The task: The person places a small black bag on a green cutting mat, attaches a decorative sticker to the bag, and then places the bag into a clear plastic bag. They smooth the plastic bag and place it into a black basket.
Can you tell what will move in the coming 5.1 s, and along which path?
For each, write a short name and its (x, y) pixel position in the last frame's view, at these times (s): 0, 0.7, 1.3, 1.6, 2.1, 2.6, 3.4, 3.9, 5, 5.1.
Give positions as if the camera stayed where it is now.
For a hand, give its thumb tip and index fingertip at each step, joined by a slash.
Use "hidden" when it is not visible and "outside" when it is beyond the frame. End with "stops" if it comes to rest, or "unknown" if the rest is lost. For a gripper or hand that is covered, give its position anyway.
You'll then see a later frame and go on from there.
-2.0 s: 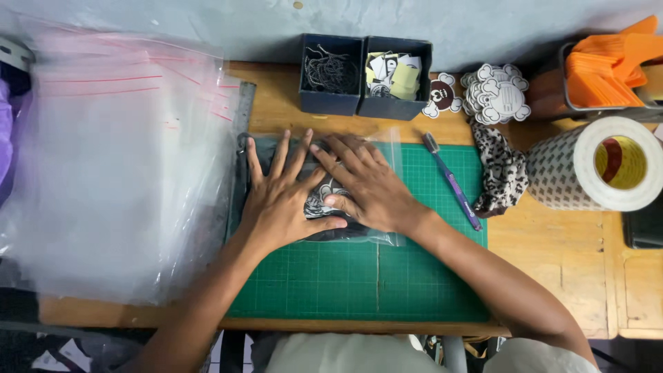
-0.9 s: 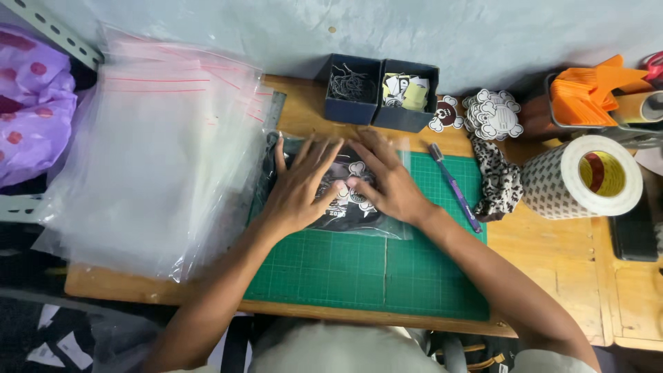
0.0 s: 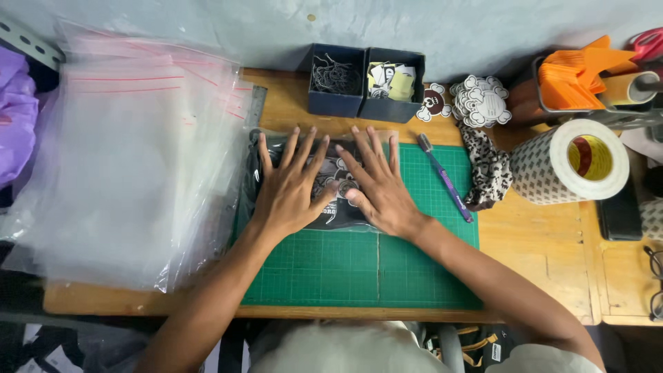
black printed item in clear zip bag: (323, 182) (333, 185) (341, 186) (331, 191) (331, 191) (331, 191) (331, 191) (327, 191) (332, 185) (332, 185)
leopard print cloth: (487, 169) (487, 169) (491, 146) (406, 173) (390, 172) (387, 181) (346, 185) (341, 194) (379, 170) (379, 176)
left hand: (340, 184)/(329, 140) (329, 176)/(334, 146) (371, 195)/(374, 164) (391, 215)/(386, 168) (376, 197)/(364, 189) (361, 189)/(362, 181) (277, 160)/(269, 153) (305, 152)/(307, 124) (334, 178)/(328, 144) (332, 176)/(326, 133)
right hand: (342, 194)/(336, 148) (382, 161)/(387, 139) (479, 132)/(483, 124) (430, 161)/(430, 153) (383, 189)/(390, 182) (372, 198)/(369, 179) (402, 191)/(403, 173) (333, 218)/(330, 194) (347, 174)/(379, 140) (341, 187)/(366, 145)

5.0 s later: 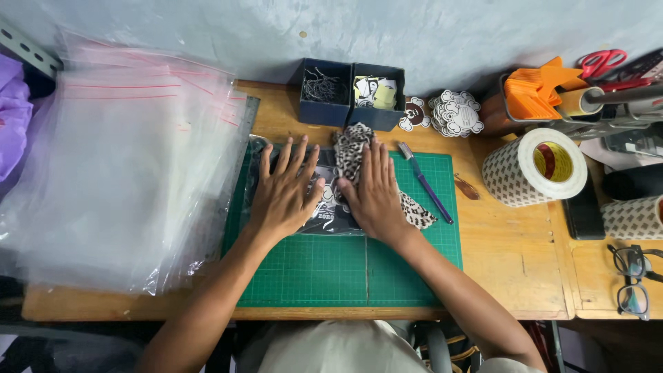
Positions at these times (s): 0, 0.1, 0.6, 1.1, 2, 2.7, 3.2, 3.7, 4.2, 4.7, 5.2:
leopard print cloth: (365, 174) (365, 179) (353, 212) (318, 191) (303, 161) (334, 165) (288, 190) (294, 215) (323, 166) (373, 167) (347, 195)
left hand: (323, 181)/(317, 151) (322, 179)/(315, 140) (335, 184)/(334, 153) (318, 212)/(301, 171) (303, 174)/(280, 140) (340, 180)/(317, 148) (275, 208)/(275, 170) (279, 219)/(284, 192) (301, 192)/(284, 143) (326, 204)/(313, 162) (318, 208)/(315, 161)
right hand: (335, 179)/(365, 148) (330, 191)/(353, 152) (389, 163)/(391, 139) (383, 175)/(377, 166) (385, 172)/(378, 163) (386, 175)/(378, 168) (382, 175)/(377, 167) (382, 175)/(377, 168) (290, 215)/(287, 178) (350, 207)/(362, 166) (316, 252)/(310, 209)

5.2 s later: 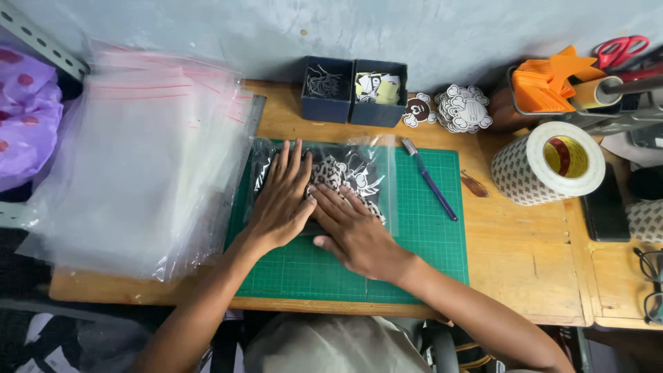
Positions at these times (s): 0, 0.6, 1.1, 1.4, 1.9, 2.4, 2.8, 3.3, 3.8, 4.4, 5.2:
black printed item in clear zip bag: (323, 185) (328, 190) (320, 143) (334, 168) (324, 188) (328, 179) (328, 178) (314, 184) (322, 183) (327, 185) (330, 187)
leopard print cloth: (342, 189) (399, 164) (410, 156) (424, 155) (348, 164) (315, 168) (309, 176) (354, 153) (336, 147) (366, 201) (388, 160)
left hand: (315, 201)/(312, 155) (371, 231)/(383, 189) (281, 161)/(287, 147) (290, 196)/(287, 217) (263, 217)/(269, 212) (253, 218)/(254, 191) (252, 213)/(255, 189) (264, 221)/(231, 182) (305, 196)/(287, 152) (316, 212)/(303, 162) (313, 213)/(316, 171)
right hand: (310, 243)/(305, 202) (421, 154)/(421, 136) (440, 144)/(430, 141) (447, 147)/(445, 146) (343, 198)/(333, 201) (245, 188)/(259, 158) (249, 194)/(245, 168) (338, 174)/(342, 159) (323, 168)/(334, 145) (348, 230)/(358, 184) (388, 185)/(389, 160)

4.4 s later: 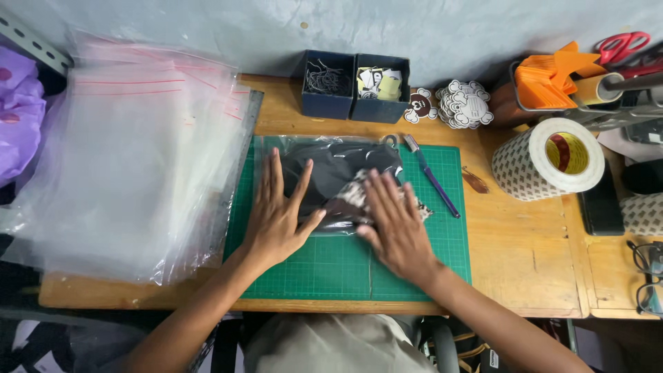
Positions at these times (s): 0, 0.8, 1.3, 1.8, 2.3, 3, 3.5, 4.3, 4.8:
black printed item in clear zip bag: (331, 184) (334, 186) (334, 187) (334, 190) (342, 162) (303, 192) (116, 299) outside outside
leopard print cloth: (368, 199) (390, 156) (354, 150) (421, 172) (431, 171) (435, 182) (435, 182) hidden hidden
purple toothbrush: (432, 176) (432, 176) (432, 176) (457, 180) (484, 182) (484, 182) hidden hidden hidden
left hand: (320, 212)/(307, 161) (318, 213)/(320, 171) (330, 213)/(319, 166) (331, 215)/(331, 167) (343, 187)/(351, 164) (225, 194)/(231, 180) outside outside outside
right hand: (353, 230)/(363, 184) (394, 184)/(395, 158) (357, 174)/(359, 139) (430, 201)/(427, 182) (442, 188)/(430, 199) (369, 188)/(380, 166) (192, 227)/(185, 208) (90, 355)/(71, 352) (121, 372)/outside

